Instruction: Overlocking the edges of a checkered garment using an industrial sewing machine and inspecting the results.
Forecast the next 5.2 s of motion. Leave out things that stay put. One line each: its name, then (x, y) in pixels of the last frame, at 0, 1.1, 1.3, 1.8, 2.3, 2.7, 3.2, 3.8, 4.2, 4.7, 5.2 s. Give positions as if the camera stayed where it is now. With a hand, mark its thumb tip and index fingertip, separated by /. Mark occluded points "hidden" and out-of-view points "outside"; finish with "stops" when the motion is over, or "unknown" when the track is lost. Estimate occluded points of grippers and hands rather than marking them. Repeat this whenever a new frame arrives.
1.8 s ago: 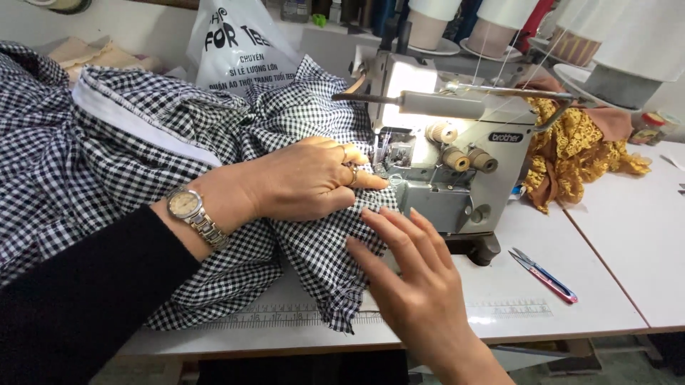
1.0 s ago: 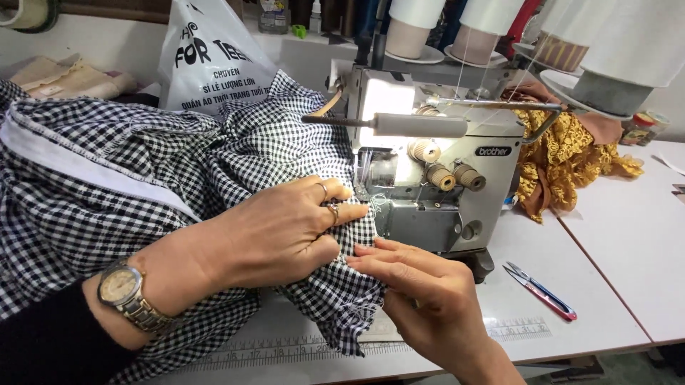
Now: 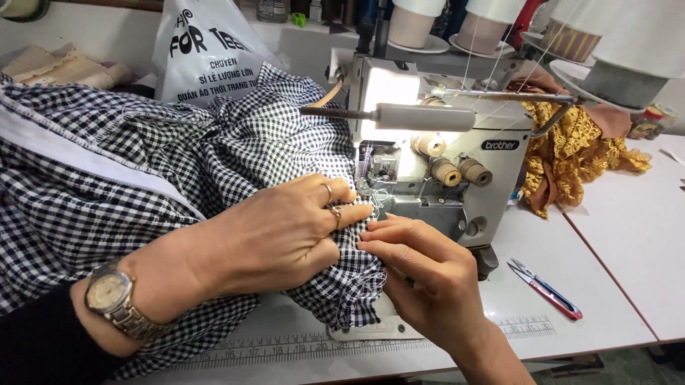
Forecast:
black and white checkered garment: (177, 187) (143, 209) (141, 225) (144, 221) (147, 220) (153, 205) (158, 196) (162, 187) (163, 210) stops
left hand: (337, 238)/(371, 201) (333, 231)/(361, 195) (373, 330)/(330, 287) (353, 279)/(366, 261) (363, 280)/(364, 280) (364, 247)/(364, 218) (356, 245)/(372, 215) (342, 218)/(368, 202) (334, 252)/(349, 241) (348, 256)/(348, 261) (345, 256)/(359, 242)
right hand: (387, 251)/(363, 250) (371, 275)/(352, 235) (376, 273)/(367, 257) (396, 264)/(394, 269) (381, 295)/(374, 263) (390, 275)/(370, 267) (391, 266)/(371, 258) (387, 238)/(372, 233) (394, 242)/(371, 234) (434, 240)/(404, 223) (409, 246)/(383, 228)

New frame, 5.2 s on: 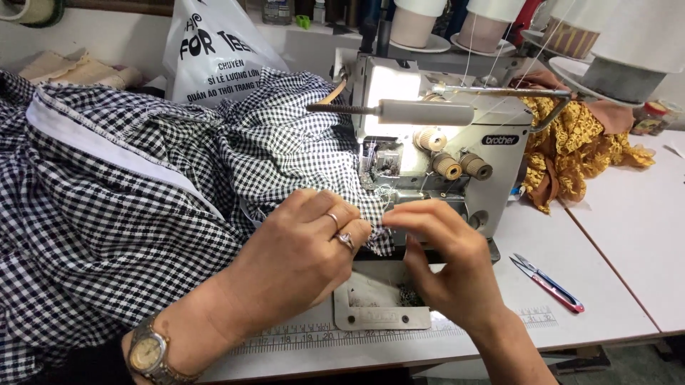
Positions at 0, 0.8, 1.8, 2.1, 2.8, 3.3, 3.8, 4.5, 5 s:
left hand: (349, 244)/(362, 231) (345, 250)/(355, 235) (330, 253)/(368, 211) (335, 245)/(370, 198) (332, 229)/(339, 224) (348, 225)/(335, 224) (360, 230)/(357, 226) (356, 216)/(350, 223) (351, 217)/(347, 215)
right hand: (410, 234)/(385, 217) (411, 229)/(404, 213) (402, 234)/(370, 224) (402, 226)/(370, 211) (401, 221)/(369, 210) (395, 231)/(378, 221) (396, 231)/(379, 223) (377, 224)/(371, 211) (374, 220)/(370, 220)

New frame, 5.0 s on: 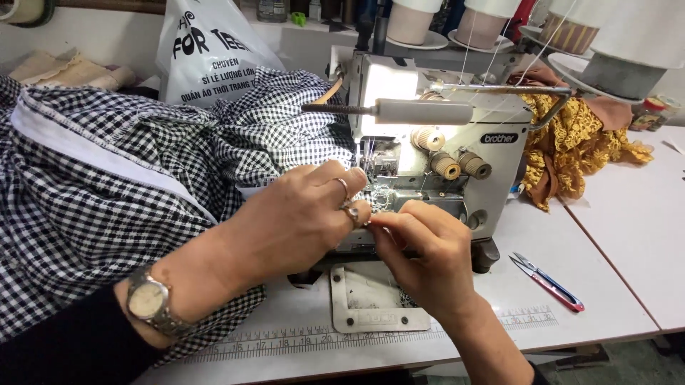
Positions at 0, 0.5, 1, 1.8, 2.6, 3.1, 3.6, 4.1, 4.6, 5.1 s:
left hand: (353, 218)/(348, 215) (340, 205)/(315, 224) (352, 219)/(344, 222) (353, 222)/(352, 220) (351, 222)/(345, 225) (348, 219)/(343, 223) (345, 219)/(344, 225) (345, 216)/(349, 218) (346, 222)/(343, 229) (348, 215)/(358, 212)
right hand: (376, 221)/(372, 221) (374, 227)/(368, 223) (401, 218)/(385, 205) (397, 227)/(370, 212) (400, 212)/(378, 196) (398, 209)/(375, 199) (397, 213)/(373, 200) (399, 212)/(375, 196) (393, 201)/(374, 197) (395, 206)/(373, 203)

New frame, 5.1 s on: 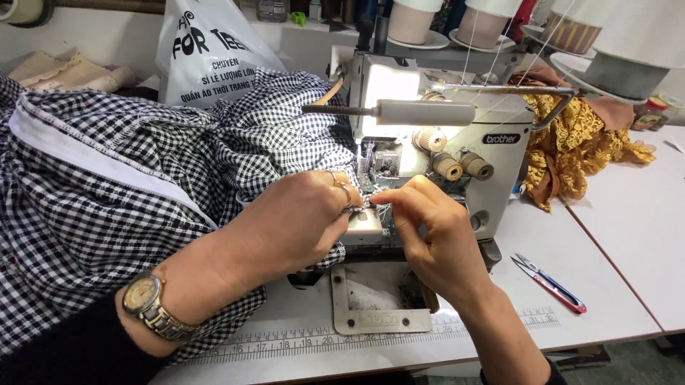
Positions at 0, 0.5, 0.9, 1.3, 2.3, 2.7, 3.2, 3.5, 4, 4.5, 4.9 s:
left hand: (348, 216)/(357, 213) (361, 219)/(349, 225) (350, 223)/(351, 236) (360, 234)/(362, 232) (357, 235)/(350, 217) (366, 231)/(346, 235) (351, 247)/(364, 213) (354, 246)/(362, 204) (304, 255)/(361, 200) (314, 215)/(337, 220) (336, 220)/(361, 211)
right hand: (394, 207)/(373, 204) (402, 205)/(377, 198) (394, 212)/(369, 203) (394, 203)/(370, 198) (394, 205)/(373, 200) (388, 214)/(366, 206) (395, 215)/(370, 202) (398, 202)/(376, 193) (385, 226)/(362, 204) stops

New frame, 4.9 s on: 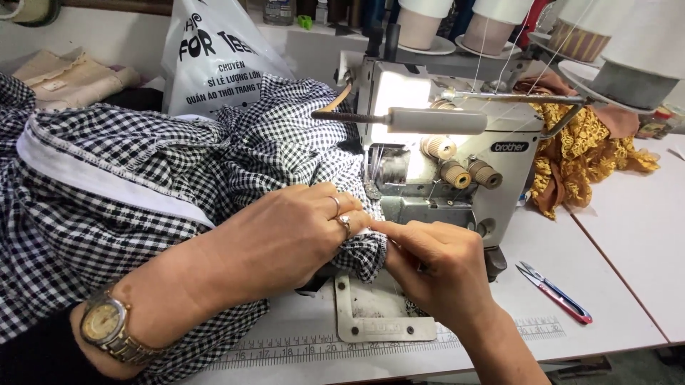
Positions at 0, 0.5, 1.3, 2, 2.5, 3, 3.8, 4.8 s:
black and white checkered garment: (177, 209) (176, 211) (176, 215) (165, 214) (153, 210) (119, 208) (82, 231) outside
red and blue thread snips: (557, 293) (557, 293) (553, 294) (548, 283) (455, 255) (407, 224) (357, 184) (568, 282)
left hand: (344, 234)/(370, 224) (336, 236)/(355, 221) (332, 213)/(318, 237) (297, 201)/(349, 199) (316, 202)/(347, 188) (299, 179)/(297, 197) (306, 197)/(313, 174) (89, 318)/(82, 285)
right hand: (391, 237)/(370, 222) (391, 240)/(371, 216) (529, 288)/(530, 276) (541, 287)/(525, 288) (431, 254)/(420, 221) (394, 235)/(400, 210) (354, 195)/(379, 180) (548, 272)/(560, 275)

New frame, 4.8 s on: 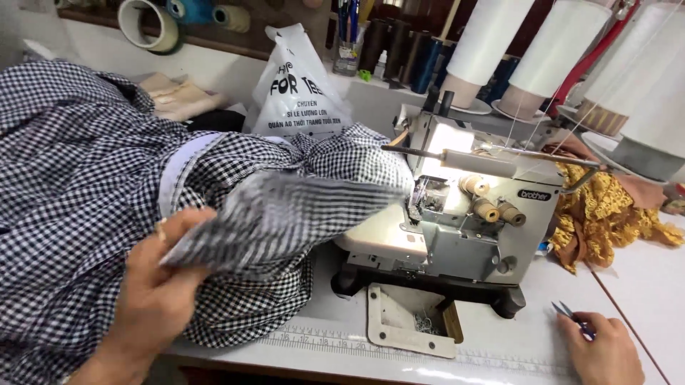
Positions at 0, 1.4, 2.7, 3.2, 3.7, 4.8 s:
black and white checkered garment: (161, 209) outside outside outside (88, 324) outside
red and blue thread snips: (580, 326) (572, 338) stops
left hand: (213, 253)/(216, 229) outside outside outside outside (173, 356)/(174, 359)
right hand: (560, 312)/(572, 318) (197, 116)/(208, 127) (159, 252)/(167, 230) outside outside outside

